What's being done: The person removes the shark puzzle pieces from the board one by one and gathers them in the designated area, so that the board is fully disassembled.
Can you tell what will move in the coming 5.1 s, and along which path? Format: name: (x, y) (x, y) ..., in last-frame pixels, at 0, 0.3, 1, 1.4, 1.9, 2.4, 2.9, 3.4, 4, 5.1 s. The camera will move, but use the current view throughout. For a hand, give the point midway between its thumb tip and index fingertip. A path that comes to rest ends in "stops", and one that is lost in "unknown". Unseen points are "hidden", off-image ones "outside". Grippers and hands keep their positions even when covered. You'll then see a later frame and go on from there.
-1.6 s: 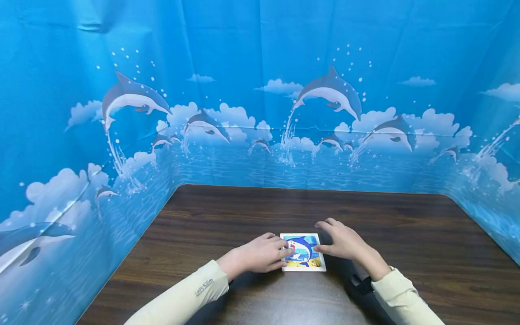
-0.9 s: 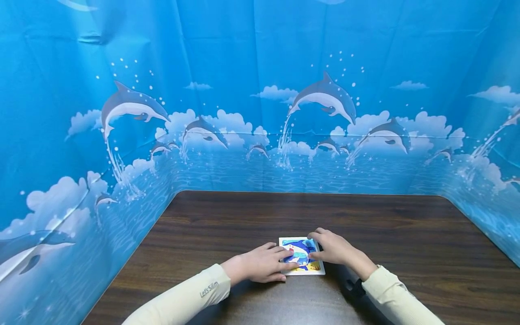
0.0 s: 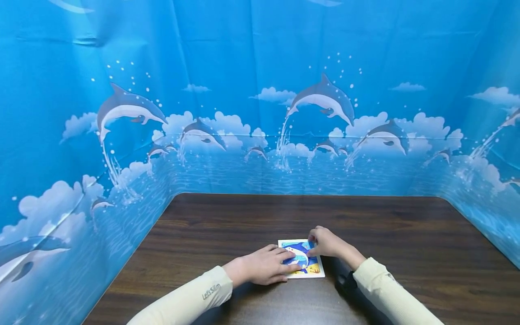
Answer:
light blue corner puzzle piece: (310, 245) (309, 245) (309, 244) (309, 244) (329, 237) (347, 247) (349, 248) (347, 248) (346, 245) hidden
right hand: (302, 250) (302, 250) (301, 248) (303, 248) (325, 240) (343, 249) (344, 250) (341, 249) (336, 250) (309, 234)

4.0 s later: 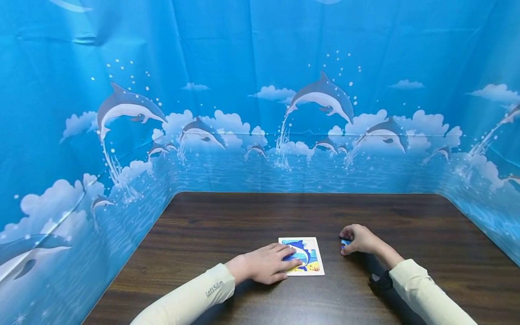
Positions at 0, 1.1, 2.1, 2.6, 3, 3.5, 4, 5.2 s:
dark blue shark fin puzzle piece: (297, 244) (297, 244) (297, 244) (297, 243) (299, 243) (301, 242) (299, 242) (316, 239)
right hand: (336, 247) (309, 232) (295, 239) (294, 244) (294, 244) (293, 246) (295, 246) (310, 241)

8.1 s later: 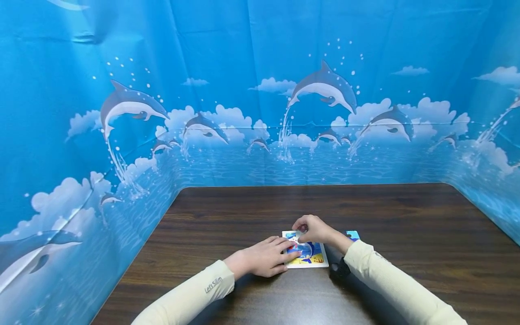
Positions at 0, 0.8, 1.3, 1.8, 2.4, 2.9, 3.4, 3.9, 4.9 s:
blue and white corner puzzle piece: (290, 236) (291, 235) (290, 235) (289, 236) (292, 236) (312, 226) (321, 224) (326, 231) (327, 235)
right hand: (290, 237) (287, 239) (285, 240) (280, 240) (283, 240) (306, 229) (315, 228) (319, 233) (319, 238)

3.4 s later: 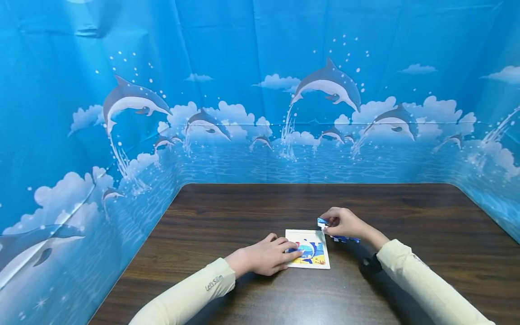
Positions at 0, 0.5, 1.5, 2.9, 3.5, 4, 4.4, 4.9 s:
blue and white corner puzzle piece: (323, 223) (328, 230) (329, 234) (325, 236) (324, 237) (322, 237) hidden hidden
right hand: (317, 227) (321, 232) (321, 236) (318, 238) (316, 234) (306, 245) (300, 251) (300, 251)

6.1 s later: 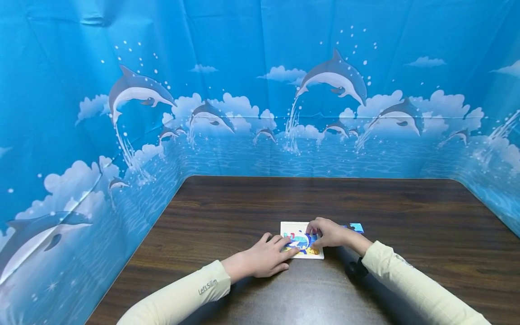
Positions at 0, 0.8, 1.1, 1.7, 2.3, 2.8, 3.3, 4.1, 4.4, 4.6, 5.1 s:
blue shark body edge puzzle piece: (313, 239) (313, 237) (314, 237) (314, 237) (327, 232) (348, 236) (360, 241) (364, 242) stops
right hand: (303, 242) (303, 241) (305, 240) (304, 241) (322, 231) (346, 235) (360, 243) (363, 245) (362, 246) (361, 245) (325, 231)

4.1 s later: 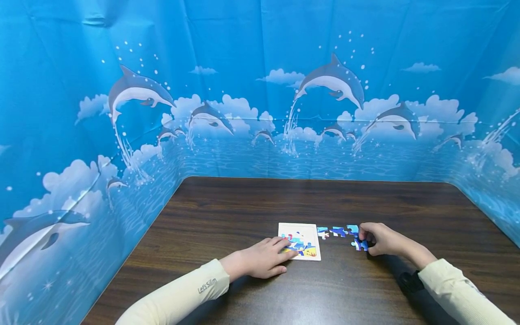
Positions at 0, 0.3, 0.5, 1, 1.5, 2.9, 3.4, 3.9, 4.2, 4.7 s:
right hand: (359, 247) (359, 247) (357, 246) (323, 232) (297, 233) (292, 241) stops

